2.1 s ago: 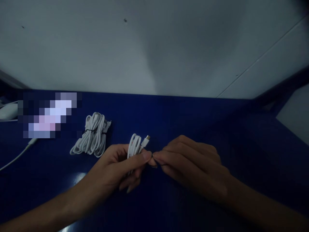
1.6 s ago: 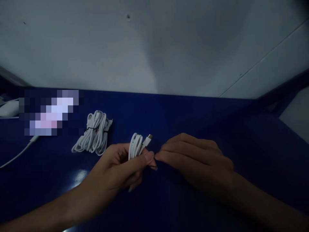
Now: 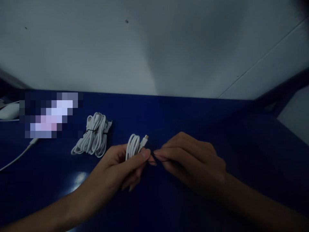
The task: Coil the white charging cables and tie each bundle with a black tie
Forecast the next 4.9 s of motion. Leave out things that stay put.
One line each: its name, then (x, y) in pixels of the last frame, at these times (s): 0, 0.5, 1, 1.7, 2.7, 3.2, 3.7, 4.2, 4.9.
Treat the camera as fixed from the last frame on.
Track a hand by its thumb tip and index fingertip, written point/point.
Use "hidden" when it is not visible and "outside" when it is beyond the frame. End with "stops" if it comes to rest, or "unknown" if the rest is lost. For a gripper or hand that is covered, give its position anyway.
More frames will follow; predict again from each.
white charging cable: (133, 148) (126, 145) (132, 151) (130, 150) (124, 146) (124, 146) (123, 144) (126, 142) (144, 162)
black twist tie: (156, 159) (152, 148) (154, 155) (151, 152) (150, 153) (153, 150) (154, 143) (157, 134) hidden
left hand: (148, 150)/(149, 168) (148, 145)/(141, 162) (150, 157)/(144, 168) (152, 156)/(145, 163) (148, 162)/(142, 166) (150, 158)/(146, 161) (150, 147)/(145, 143) (140, 145)/(145, 138) (143, 143)/(162, 140)
right hand: (162, 154)/(157, 159) (165, 140)/(158, 136) (157, 148)/(157, 156) (153, 151)/(154, 156) (154, 154)/(155, 155) (155, 150)/(158, 151) (158, 141)/(159, 146) (168, 129)/(165, 133) (156, 149)/(158, 158)

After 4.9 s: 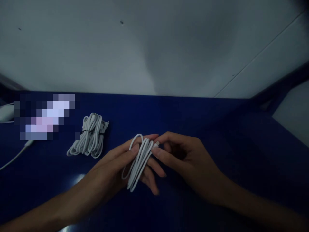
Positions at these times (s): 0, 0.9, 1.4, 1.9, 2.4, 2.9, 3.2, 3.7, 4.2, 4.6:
white charging cable: (140, 162) (144, 159) (150, 158) (146, 157) (145, 159) (146, 158) (147, 155) (148, 160) (149, 158) (148, 160)
left hand: (139, 143)/(158, 140) (140, 150)/(145, 129) (141, 149)/(157, 138) (153, 161)/(151, 133) (150, 157)/(149, 134) (146, 149)/(147, 133) (146, 148)/(149, 134) (147, 145)/(154, 132) (144, 152)/(147, 139) (144, 149)/(147, 139)
right hand: (151, 149)/(153, 157) (151, 148)/(152, 153) (153, 149)/(152, 149) (151, 152)/(147, 153) (151, 153)/(149, 155) (154, 147)/(153, 154) (155, 141)/(155, 152) (150, 151)/(141, 160) (150, 154)/(145, 163) (153, 150)/(150, 164)

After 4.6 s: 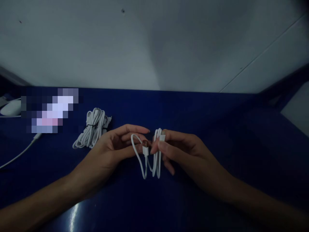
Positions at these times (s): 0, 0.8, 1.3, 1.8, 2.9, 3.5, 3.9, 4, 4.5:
white charging cable: (151, 153) (153, 149) (151, 154) (150, 154) (152, 148) (154, 147) (154, 149) (151, 150) (149, 150)
left hand: (146, 143)/(149, 133) (153, 151)/(153, 130) (145, 137)/(147, 132) (152, 155)/(149, 150) (150, 143)/(152, 144) (146, 141)/(151, 143) (151, 146)/(155, 150) (151, 148)/(154, 153) (147, 146)/(151, 150)
right hand: (155, 143)/(152, 156) (154, 142)/(156, 156) (153, 141)/(151, 155) (154, 140)/(150, 152) (157, 138)/(155, 156) (161, 133)/(153, 144) (161, 135)/(160, 153) (159, 138)/(160, 155) (157, 142)/(154, 158)

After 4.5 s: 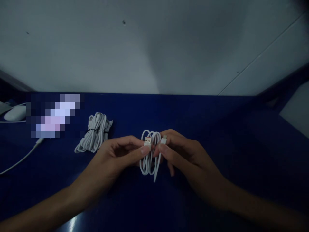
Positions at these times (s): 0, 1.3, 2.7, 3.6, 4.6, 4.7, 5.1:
white charging cable: (151, 154) (149, 162) (148, 155) (152, 157) stops
left hand: (148, 149)/(152, 154) (151, 151)/(157, 152) (144, 143)/(156, 143) (145, 148)/(155, 142) (143, 145)/(155, 146) stops
right hand: (159, 146)/(156, 161) (153, 149)/(153, 166) (152, 146)/(151, 169) (153, 145)/(153, 165) (151, 146)/(152, 164) (152, 146)/(151, 165) (149, 148)/(151, 165)

